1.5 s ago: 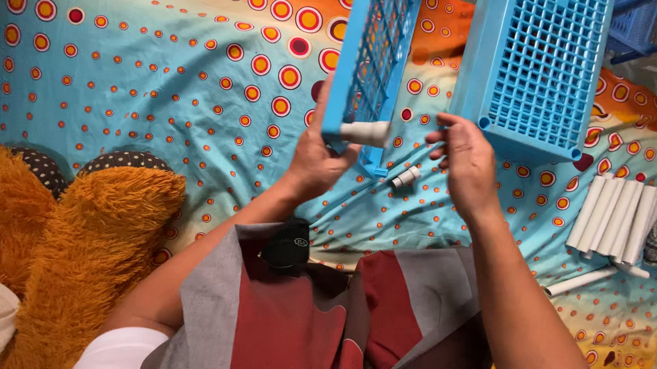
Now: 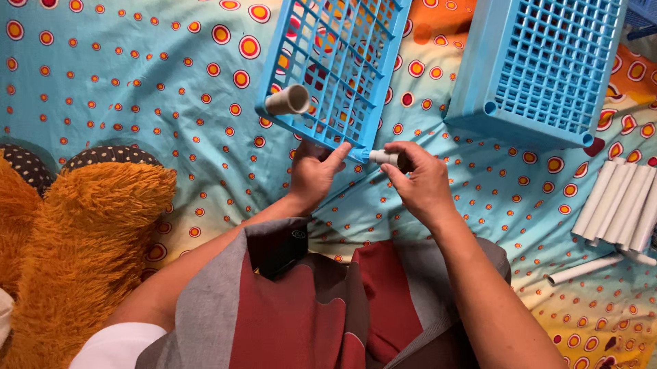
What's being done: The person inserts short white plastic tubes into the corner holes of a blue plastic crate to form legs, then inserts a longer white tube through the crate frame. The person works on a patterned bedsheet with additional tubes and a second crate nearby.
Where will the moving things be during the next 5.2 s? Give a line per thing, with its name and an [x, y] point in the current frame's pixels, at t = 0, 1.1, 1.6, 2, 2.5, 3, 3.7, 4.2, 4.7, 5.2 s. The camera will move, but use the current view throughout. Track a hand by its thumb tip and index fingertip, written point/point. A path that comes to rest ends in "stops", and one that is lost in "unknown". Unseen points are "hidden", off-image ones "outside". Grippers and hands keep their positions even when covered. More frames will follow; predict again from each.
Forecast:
blue plastic grid shelf: [337, 59] [338, 57] [339, 34] [342, 35] [380, 6] outside [400, 32] [341, 82] [348, 119] [374, 143]
short white plastic tube: [388, 158] [374, 155] [375, 150] [388, 144] [414, 126] hidden hidden hidden hidden hidden
short off-white plastic tube: [288, 100] [300, 98] [254, 90] [249, 101] [275, 114] [327, 52] hidden hidden hidden hidden
left hand: [345, 146]/[336, 132] [344, 144]/[331, 125] [334, 142]/[326, 125] [339, 143]/[340, 134] [346, 167]/[340, 129] [374, 93]/[365, 77] [340, 154]/[345, 131] [187, 74]/[230, 54] [286, 160]/[290, 147] [287, 167]/[295, 173]
right hand: [384, 167]/[388, 147] [368, 151]/[379, 156] [404, 127]/[385, 136] [396, 115]/[370, 115] [416, 100]/[412, 84] outside [448, 79]/[425, 91] [463, 103]/[441, 114] [497, 173]/[515, 177] [493, 177]/[482, 190]

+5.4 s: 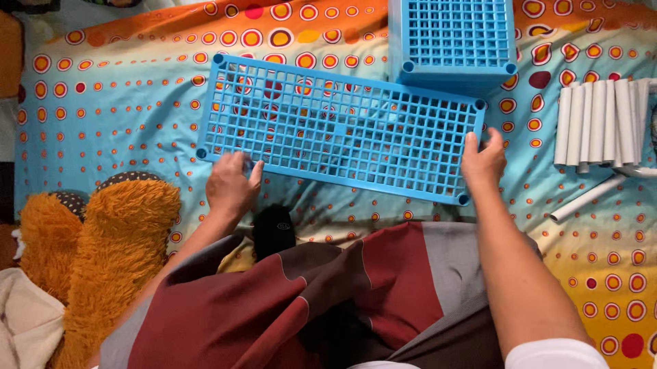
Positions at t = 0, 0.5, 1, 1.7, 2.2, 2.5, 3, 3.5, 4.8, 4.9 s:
blue plastic grid shelf: [341, 129] [333, 126] [341, 131] [339, 140] [246, 104] [267, 112] [267, 118] [262, 117] [251, 129] [254, 130]
stack of blue plastic grid shelves: [454, 39] [454, 39] [454, 39] [454, 39] [454, 39] [454, 39] [454, 39] [454, 39] [460, 19] [463, 19]
left hand: [264, 165]/[251, 156] [280, 164]/[272, 128] [290, 161]/[276, 122] [247, 122]/[219, 83] [155, 105]/[110, 69] [246, 127]/[220, 91] [250, 132]/[226, 96] [285, 141]/[282, 110] [144, 119]/[94, 110] [148, 119]/[98, 111]
right hand: [470, 132]/[481, 125] [409, 154]/[431, 125] [395, 163]/[421, 129] [441, 147]/[481, 120] [367, 109]/[390, 79] [347, 121]/[365, 83] [335, 126]/[353, 88] [288, 143]/[292, 110] [459, 86]/[437, 99] [463, 78]/[438, 85]

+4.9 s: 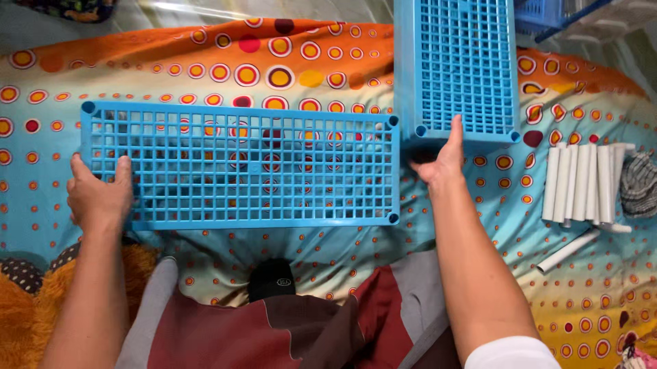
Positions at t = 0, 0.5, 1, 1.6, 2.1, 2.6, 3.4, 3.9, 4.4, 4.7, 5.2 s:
blue plastic grid shelf: [244, 165] [312, 155] [329, 151] [324, 153] [337, 160] [316, 151] [317, 151] [321, 156] [313, 142] stops
stack of blue plastic grid shelves: [460, 64] [512, 65] [510, 77] stops
long white plastic tube: [568, 251] [568, 251] [568, 251] [568, 251] [568, 251] [568, 251] [568, 251] [568, 251] [568, 251] [575, 225] [563, 239]
left hand: [128, 162]/[70, 156] [194, 149]/[142, 135] [295, 174]/[277, 134] [277, 158]/[249, 121] [244, 135]/[205, 101] [285, 160]/[269, 120] [303, 171]/[288, 128] [243, 172]/[223, 138] [323, 182]/[332, 150] [411, 193]/[421, 170] [506, 210]/[499, 195]
right hand: [458, 118]/[432, 120] [537, 111]/[515, 109] [389, 165]/[414, 131] [361, 165]/[388, 125] [307, 144]/[322, 100] [408, 134]/[439, 104] [359, 175]/[381, 140] [351, 180]/[371, 146] [487, 176]/[491, 166] [533, 219]/[538, 216] [533, 237]/[543, 240]

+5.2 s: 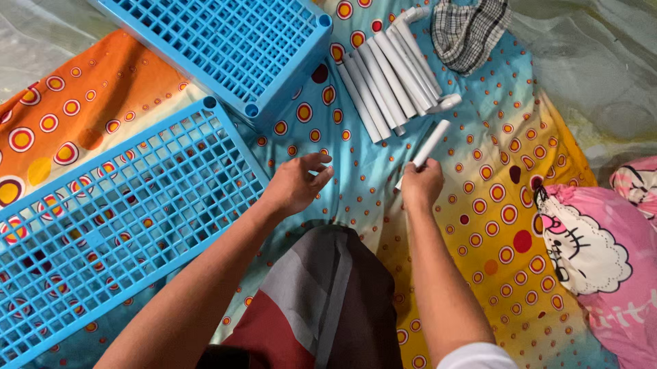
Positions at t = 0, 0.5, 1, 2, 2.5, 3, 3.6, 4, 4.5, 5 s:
blue plastic grid shelf: [97, 236] [97, 236] [101, 226] outside stops
long white plastic tube: [423, 155] [383, 123] [262, 147] [122, 299] [144, 265] [172, 252] [170, 251] [190, 244] [270, 178] [290, 178]
left hand: [331, 172]/[327, 158] [320, 156]/[322, 146] [175, 255]/[154, 193] [88, 256]/[129, 256] [124, 249]/[146, 258] [154, 267]/[152, 247] [146, 261]/[148, 245] [163, 256]/[180, 259] [155, 246]/[141, 227] [250, 210]/[216, 166]
right hand: [409, 163]/[422, 160] [376, 130]/[374, 127] [269, 164]/[287, 161] [188, 270]/[187, 281] [218, 219]/[204, 216] [233, 212]/[233, 206] [238, 209]/[233, 205] [234, 218]/[231, 200] [292, 162]/[291, 157] [307, 162]/[308, 156]

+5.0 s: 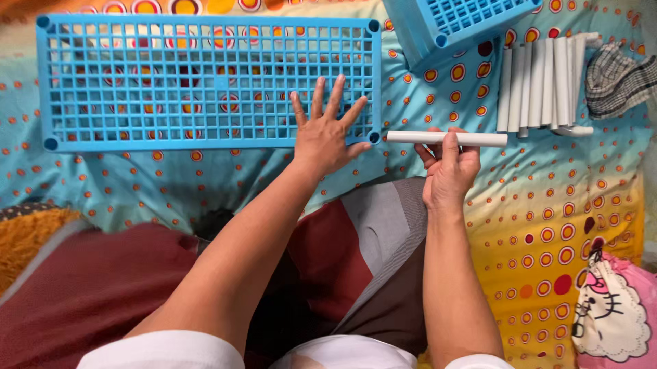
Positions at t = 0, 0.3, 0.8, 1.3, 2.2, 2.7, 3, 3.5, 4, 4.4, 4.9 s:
blue plastic grid shelf: [214, 82] [214, 82] [214, 82] [208, 85] [209, 44] [173, 47] [190, 50] [189, 56] [164, 58] [162, 56] [168, 43]
short white plastic tube: hidden hidden hidden hidden [254, 169] [245, 171] [239, 173] hidden hidden hidden [228, 175]
short off-white plastic tube: hidden hidden hidden hidden [248, 143] [237, 146] [229, 148] [233, 152] [231, 152] [233, 152] [229, 144]
long white plastic tube: [447, 138] [438, 133] [427, 136] [390, 134] [305, 161] [318, 157] [348, 130] [337, 138] [334, 140] [336, 137] [340, 132]
left hand: [370, 151]/[365, 96] [369, 153]/[368, 101] [363, 157]/[370, 100] [336, 136]/[324, 145] [281, 87]/[264, 65] [258, 158]/[244, 147] [252, 164]/[223, 157] [257, 168]/[238, 158] [254, 170]/[251, 156] [255, 170]/[252, 155] [247, 164]/[237, 129]
right hand: [453, 134]/[453, 130] [439, 129]/[443, 122] [420, 135]/[428, 125] [368, 122]/[378, 132] [291, 133]/[278, 148] [329, 123]/[309, 154] [352, 112]/[335, 125] [335, 128]/[323, 133] [325, 131]/[315, 131] [347, 128]/[342, 122] [370, 129]/[377, 122]

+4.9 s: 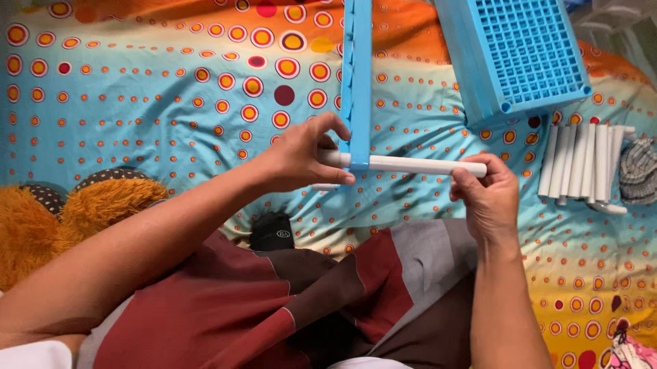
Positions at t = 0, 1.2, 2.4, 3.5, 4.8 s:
short off-white plastic tube: [334, 159] [320, 157] [318, 157] [318, 159] [314, 163]
long white plastic tube: [427, 166] [409, 174] [409, 171] [407, 174] [404, 175]
left hand: [348, 180]/[342, 147] [339, 176]/[338, 157] [340, 174]/[337, 158] [339, 176]/[338, 160] [335, 179]/[335, 163]
right hand: [460, 168]/[464, 163] [396, 183]/[402, 160] [390, 175]/[394, 165] [376, 175]/[392, 172] [386, 186]/[410, 182]

